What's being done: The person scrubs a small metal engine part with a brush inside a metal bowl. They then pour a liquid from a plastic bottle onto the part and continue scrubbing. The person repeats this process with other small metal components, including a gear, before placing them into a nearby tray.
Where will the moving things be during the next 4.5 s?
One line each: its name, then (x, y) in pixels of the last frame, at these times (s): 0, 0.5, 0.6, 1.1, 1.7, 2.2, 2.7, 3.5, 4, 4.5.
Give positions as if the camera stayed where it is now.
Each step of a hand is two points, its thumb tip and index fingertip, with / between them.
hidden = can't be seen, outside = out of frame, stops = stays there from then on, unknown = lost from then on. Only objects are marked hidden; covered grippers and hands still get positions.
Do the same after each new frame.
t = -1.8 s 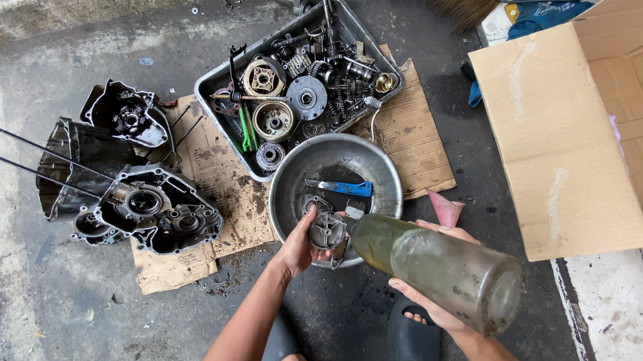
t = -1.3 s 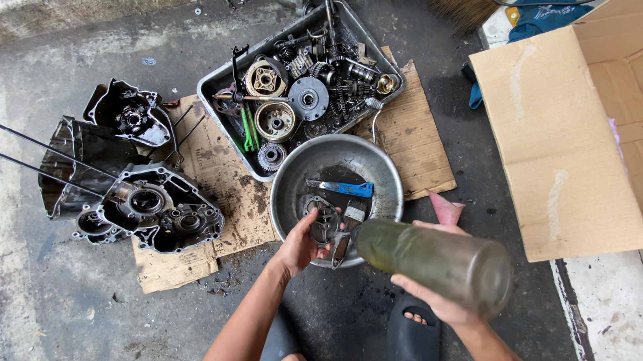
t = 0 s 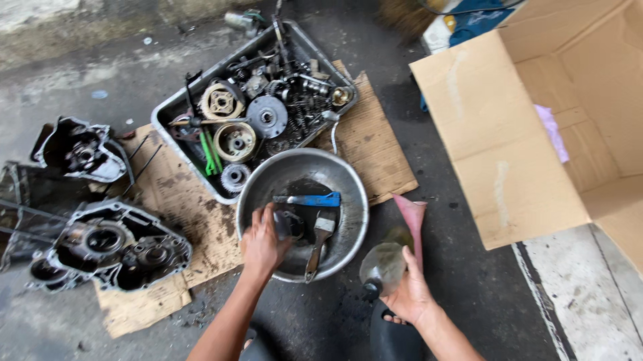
plastic bottle of yellowish liquid: (386, 265) (370, 273) (373, 272) (374, 269) (381, 258) (379, 255) (379, 275) (382, 271) stops
round metal engine cover: (280, 225) (482, 139) (590, 85) (554, 87) hidden hidden hidden hidden hidden hidden
small finned metal cover: (293, 225) (293, 225) (293, 225) (290, 224) (302, 230) (292, 235) (286, 228) (280, 235) (274, 233) (279, 226)
lavender cloth rag: (552, 132) (552, 132) (552, 132) (552, 132) (552, 132) (552, 132) (552, 132) (552, 132) outside outside
left hand: (296, 233)/(271, 210) (416, 216)/(407, 152) (396, 209)/(389, 165) (289, 242)/(292, 229) (294, 235)/(307, 217) (281, 224)/(297, 228) (275, 219)/(290, 224) (270, 227)/(285, 230) (265, 224)/(280, 225) (270, 216)/(287, 219)
right hand: (405, 252)/(381, 258) (386, 259)/(363, 268) (389, 260)/(366, 269) (390, 257)/(366, 266) (400, 249)/(378, 252) (395, 245)/(375, 251) (398, 266)/(381, 280) (522, 189)/(518, 204) outside outside

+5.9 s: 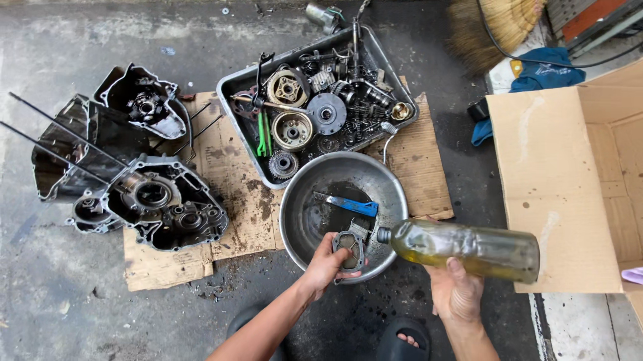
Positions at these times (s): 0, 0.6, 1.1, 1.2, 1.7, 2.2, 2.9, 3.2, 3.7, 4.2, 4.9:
plastic bottle of yellowish liquid: (464, 250) (439, 269) (452, 280) (452, 279) (452, 276) (444, 271) (437, 274) (444, 272) (438, 274) (451, 270) (455, 273)
small finned metal cover: (348, 250) (350, 248) (341, 225) (343, 232) (346, 216) (338, 217) (344, 212) (344, 213) (343, 210) (349, 220) (347, 225)
left hand: (350, 257)/(348, 245) (350, 245)/(354, 236) (333, 210)/(352, 221) (334, 214)/(356, 227) (362, 216)/(362, 210) (331, 197)/(356, 218) (326, 194)/(349, 206) (345, 231)/(345, 206) (349, 215)/(350, 208) (347, 225)/(353, 212) (357, 243)/(351, 221)
right hand: (448, 263)/(457, 230) (406, 286)/(430, 240) (410, 298)/(436, 244) (409, 297)/(436, 241) (406, 294)/(424, 235) (401, 294)/(415, 235) (396, 289)/(410, 236) (396, 289)/(416, 233) (393, 295)/(417, 234) (406, 289)/(422, 235) (407, 291)/(428, 235)

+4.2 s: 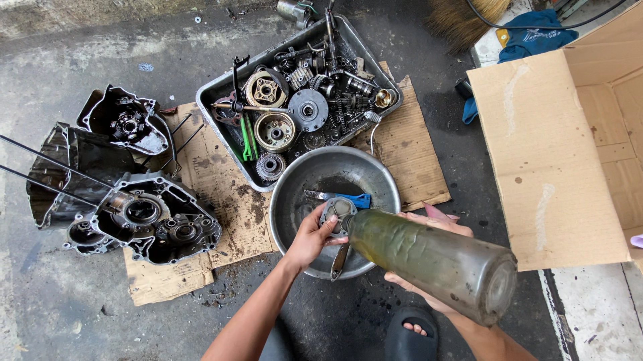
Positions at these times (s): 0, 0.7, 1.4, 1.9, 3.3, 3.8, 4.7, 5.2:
plastic bottle of yellowish liquid: (430, 260) (438, 262) (443, 226) (438, 245) (439, 268) (449, 270) stops
small finned metal cover: (338, 217) (336, 221) (326, 225) (335, 223) (331, 223) (339, 222) stops
left hand: (336, 222)/(341, 208) (347, 239)/(340, 217) (334, 223)/(319, 217) (328, 213)/(334, 209) (322, 215)/(347, 209) (326, 219)/(340, 219) (350, 243)/(340, 212) (349, 238)/(344, 217)
right hand: (386, 284)/(401, 226) (393, 284)/(410, 224) (473, 233)/(431, 217) (418, 267)/(442, 219) (395, 290)/(420, 228) (402, 291)/(428, 230) (403, 291)/(421, 228) (399, 295)/(417, 233)

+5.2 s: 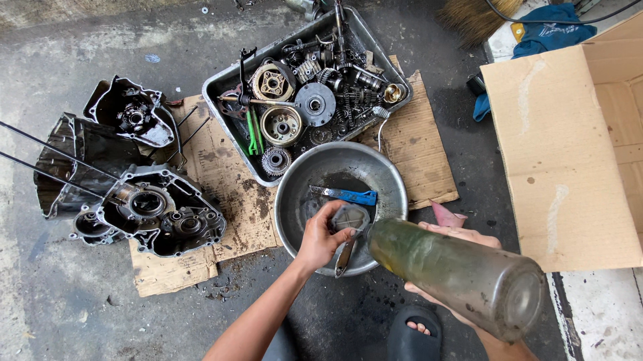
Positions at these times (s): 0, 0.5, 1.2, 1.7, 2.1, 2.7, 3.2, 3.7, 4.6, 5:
plastic bottle of yellowish liquid: (454, 273) (442, 257) (438, 265) (426, 281) (436, 280) stops
small finned metal cover: (348, 221) (336, 209) (315, 208) (359, 190) outside hidden hidden outside hidden hidden
wooden-handled paintbrush: (346, 255) (346, 255) (346, 255) (346, 255) (346, 255) (346, 255) (346, 255) (342, 229) (346, 247) (367, 227)
metal gear shaft: hidden hidden hidden hidden hidden hidden (361, 113) (307, 205) (331, 214) (329, 209)
left hand: (356, 235)/(350, 213) (328, 207)/(330, 207) (320, 216)/(318, 209) (362, 201)/(359, 200) (415, 208)/(443, 196) (345, 233)/(343, 218) (318, 235)/(321, 229) (306, 207)/(312, 208) (311, 203)/(330, 219) (316, 205)/(329, 211)
right hand: (406, 295)/(426, 232) (395, 276)/(416, 221) (462, 262)/(431, 261) (439, 271)/(404, 285) unknown

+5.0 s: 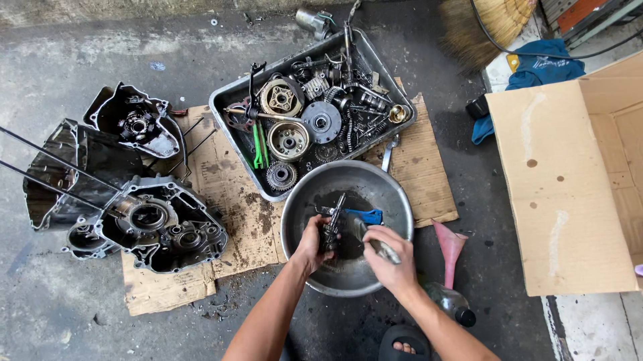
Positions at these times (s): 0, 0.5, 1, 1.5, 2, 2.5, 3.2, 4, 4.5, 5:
wooden-handled paintbrush: (376, 244) (375, 246) (364, 248) (371, 240) (369, 259) (380, 235) (367, 251) (381, 243) (358, 258) (366, 251)
left hand: (319, 219)/(333, 225) (324, 223)/(332, 222) (329, 224)/(334, 227) (329, 225)/(336, 231) (337, 248)/(331, 232) (332, 253)/(329, 232) (327, 237)/(338, 237) (325, 234)/(331, 242) (328, 224)/(334, 232) (328, 223)/(337, 230)
right hand: (362, 255)/(355, 250) (367, 258)/(362, 251) (356, 262)/(349, 259) (362, 250)/(360, 249) (366, 267)/(361, 265) (368, 247)/(363, 243) (360, 258)/(357, 255) (375, 253)/(369, 248) (353, 261)/(349, 256) (350, 265)/(346, 262)

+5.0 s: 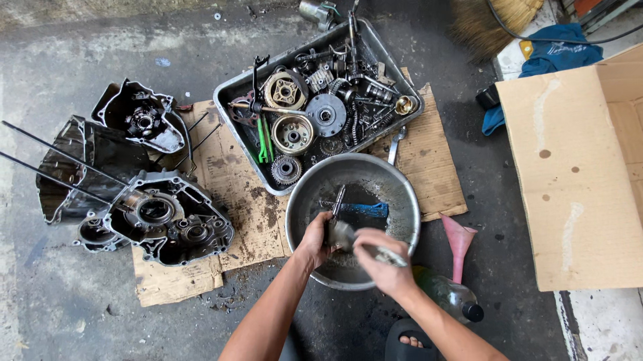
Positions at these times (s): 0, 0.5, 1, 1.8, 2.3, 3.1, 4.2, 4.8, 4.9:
wooden-handled paintbrush: (370, 246) (373, 255) (363, 251) (362, 258) (378, 238) (393, 234) (367, 203) (380, 224) (378, 249)
metal gear shaft: (335, 215) (331, 221) (334, 216) (333, 219) (337, 225) (340, 223) (327, 222) (337, 236) (338, 237)
left hand: (332, 218)/(341, 225) (338, 224)/(332, 224) (334, 220)/(348, 218) (336, 215)/(339, 224) (338, 221)/(342, 227) (341, 242)/(333, 230) (319, 201)/(329, 200) (328, 247)/(326, 228) (336, 259)/(333, 234)
right hand: (353, 260)/(349, 257) (365, 262)/(360, 260) (352, 260)/(350, 259) (367, 269)/(358, 264) (361, 256)/(355, 254) (387, 242)/(393, 229) (352, 173)/(358, 156) (373, 235)/(374, 229) (375, 252)/(369, 245)

